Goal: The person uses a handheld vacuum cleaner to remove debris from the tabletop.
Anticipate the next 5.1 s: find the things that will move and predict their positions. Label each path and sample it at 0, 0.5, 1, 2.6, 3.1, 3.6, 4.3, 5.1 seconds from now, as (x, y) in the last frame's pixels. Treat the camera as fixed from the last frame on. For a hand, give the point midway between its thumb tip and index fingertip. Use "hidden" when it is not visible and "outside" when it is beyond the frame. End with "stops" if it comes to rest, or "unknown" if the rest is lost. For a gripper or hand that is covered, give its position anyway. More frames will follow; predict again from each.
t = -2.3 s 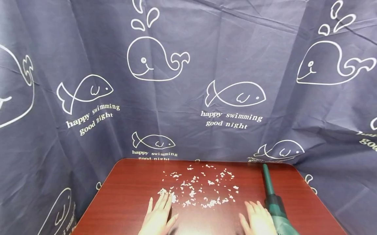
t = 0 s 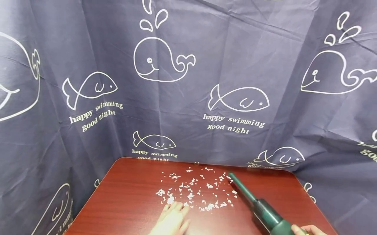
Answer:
green handheld vacuum cleaner: hidden (273, 223) (266, 230) (258, 215) (261, 227) (263, 229) (269, 232) outside
left hand: (188, 219) (222, 217) (231, 224) (227, 221) (228, 228) (230, 229) (235, 230) (240, 232)

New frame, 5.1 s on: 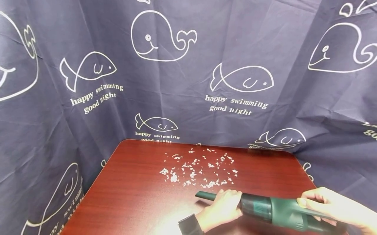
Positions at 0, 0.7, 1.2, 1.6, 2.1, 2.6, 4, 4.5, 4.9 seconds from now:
green handheld vacuum cleaner: (273, 211) (279, 212) (283, 213) (286, 214) (287, 214) (286, 213) (288, 209) (291, 211) (293, 211)
left hand: (240, 209) (245, 208) (249, 208) (252, 208) (254, 207) (254, 206) (256, 202) (258, 203) (260, 202)
right hand: (310, 213) (315, 213) (318, 214) (320, 214) (320, 215) (321, 214) (322, 213) (328, 215) (331, 215)

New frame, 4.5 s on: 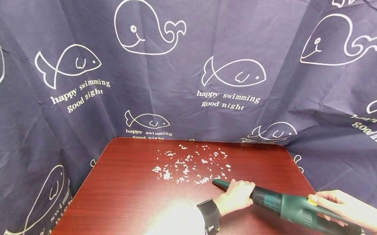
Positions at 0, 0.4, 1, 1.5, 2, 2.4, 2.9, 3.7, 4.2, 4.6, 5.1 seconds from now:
green handheld vacuum cleaner: (283, 205) (285, 205) (288, 206) (289, 206) (288, 204) (288, 203) (289, 202) (290, 200) (292, 200) (292, 199) (289, 199)
left hand: (251, 198) (253, 197) (256, 198) (257, 197) (257, 195) (257, 193) (258, 192) (260, 190) (262, 189) (263, 188) (260, 188)
right hand: (318, 208) (321, 208) (325, 209) (326, 209) (325, 209) (324, 208) (326, 207) (328, 206) (330, 205) (331, 206) (325, 204)

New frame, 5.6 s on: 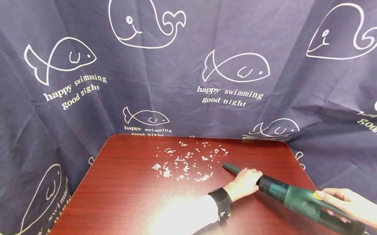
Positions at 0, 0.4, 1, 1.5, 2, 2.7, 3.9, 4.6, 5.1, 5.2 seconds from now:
green handheld vacuum cleaner: (287, 196) (285, 193) (284, 191) (283, 190) (282, 187) (280, 184) (275, 178) (271, 174) stops
left hand: (258, 185) (256, 182) (256, 180) (256, 179) (255, 176) (255, 173) (251, 167) (248, 164) stops
right hand: (324, 203) (319, 201) (317, 199) (315, 197) (312, 193) (309, 190) (301, 183) (295, 179) stops

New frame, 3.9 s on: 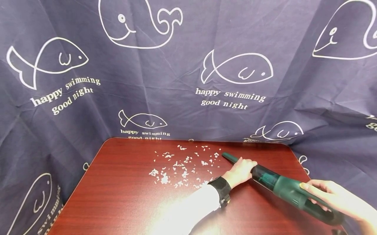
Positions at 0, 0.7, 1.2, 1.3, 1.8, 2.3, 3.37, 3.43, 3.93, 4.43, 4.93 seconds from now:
left hand: (253, 173) (250, 169) (249, 169) (249, 170) (250, 172) (250, 174) (249, 178) (249, 178) (248, 179) (248, 182) (246, 179)
right hand: (307, 193) (300, 187) (299, 187) (300, 188) (303, 190) (305, 192) (307, 195) stops

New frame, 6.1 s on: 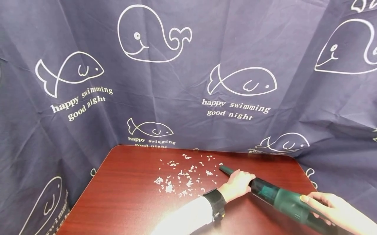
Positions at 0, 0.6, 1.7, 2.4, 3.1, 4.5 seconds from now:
left hand: (250, 187) (250, 188) (250, 185) (249, 186) (248, 190) (243, 192)

